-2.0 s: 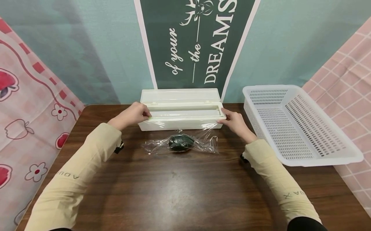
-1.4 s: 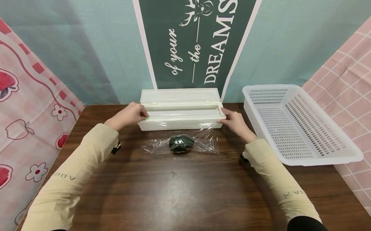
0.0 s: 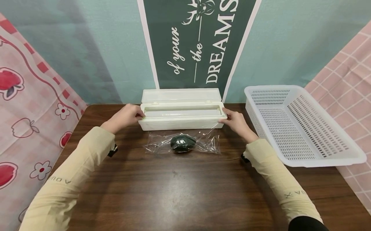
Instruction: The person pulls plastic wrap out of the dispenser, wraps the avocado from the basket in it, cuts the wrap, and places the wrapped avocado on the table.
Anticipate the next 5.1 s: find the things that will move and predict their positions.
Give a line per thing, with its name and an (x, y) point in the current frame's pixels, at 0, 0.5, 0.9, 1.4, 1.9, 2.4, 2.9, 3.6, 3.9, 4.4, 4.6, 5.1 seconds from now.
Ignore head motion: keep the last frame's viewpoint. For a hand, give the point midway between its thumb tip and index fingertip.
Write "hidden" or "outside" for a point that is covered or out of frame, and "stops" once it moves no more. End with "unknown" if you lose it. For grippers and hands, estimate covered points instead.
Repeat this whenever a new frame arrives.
left hand: (144, 118) (145, 117) (149, 119) (152, 125) (151, 123) (150, 125) (151, 129) (149, 129) (148, 130) (147, 132) (146, 133) (145, 139)
right hand: (225, 114) (225, 115) (225, 114) (225, 115) (225, 115) (225, 119) (224, 119) (225, 120) (225, 121) (226, 124) (227, 126) (227, 130)

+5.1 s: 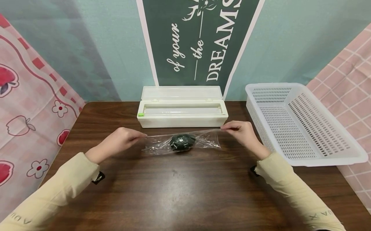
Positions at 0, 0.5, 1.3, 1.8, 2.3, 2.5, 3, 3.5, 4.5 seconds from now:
left hand: (145, 139) (145, 145) (149, 152) (152, 154) (151, 155) (150, 154) (153, 153) (151, 155) (166, 141)
right hand: (228, 129) (227, 133) (226, 138) (224, 140) (221, 140) (220, 141) (220, 141) (221, 139) (206, 137)

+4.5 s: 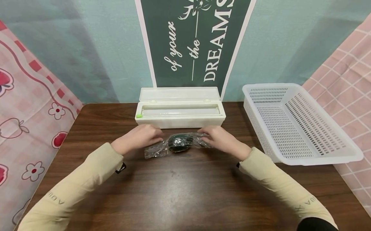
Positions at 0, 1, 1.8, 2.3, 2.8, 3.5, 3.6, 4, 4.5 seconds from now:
dark green avocado: (181, 142) (179, 139) (180, 143) (179, 148) (179, 153) (179, 159) stops
sheet of clear plastic wrap: (180, 143) (177, 141) (177, 145) (177, 151) (177, 156) (179, 163) stops
left hand: (163, 141) (177, 133) (178, 139) (177, 146) (177, 152) (179, 163) (179, 163) (179, 161) (180, 157)
right hand: (202, 136) (188, 136) (187, 139) (186, 143) (185, 147) (185, 152) (185, 149) (191, 142) (190, 152)

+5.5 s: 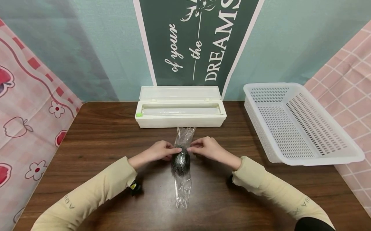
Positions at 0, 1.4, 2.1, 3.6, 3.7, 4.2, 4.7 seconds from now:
left hand: (182, 153) (182, 145) (182, 142) (179, 136) (178, 136) (177, 136) (176, 139)
right hand: (193, 149) (189, 142) (188, 140) (186, 133) (186, 132) (185, 133) (185, 136)

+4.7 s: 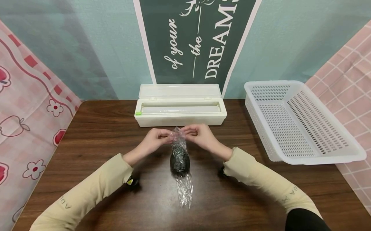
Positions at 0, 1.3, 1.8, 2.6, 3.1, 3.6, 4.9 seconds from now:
left hand: (177, 138) (175, 152) (179, 160) (180, 156) stops
right hand: (185, 135) (186, 150) (188, 153) (188, 155) (188, 155) (189, 155) (186, 162)

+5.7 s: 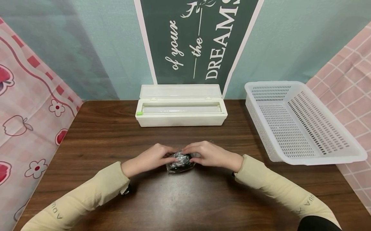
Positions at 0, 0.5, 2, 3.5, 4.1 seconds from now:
left hand: (182, 158) (183, 160) (184, 162) (184, 144) (183, 144)
right hand: (189, 159) (190, 159) (191, 152) (191, 153) (191, 143)

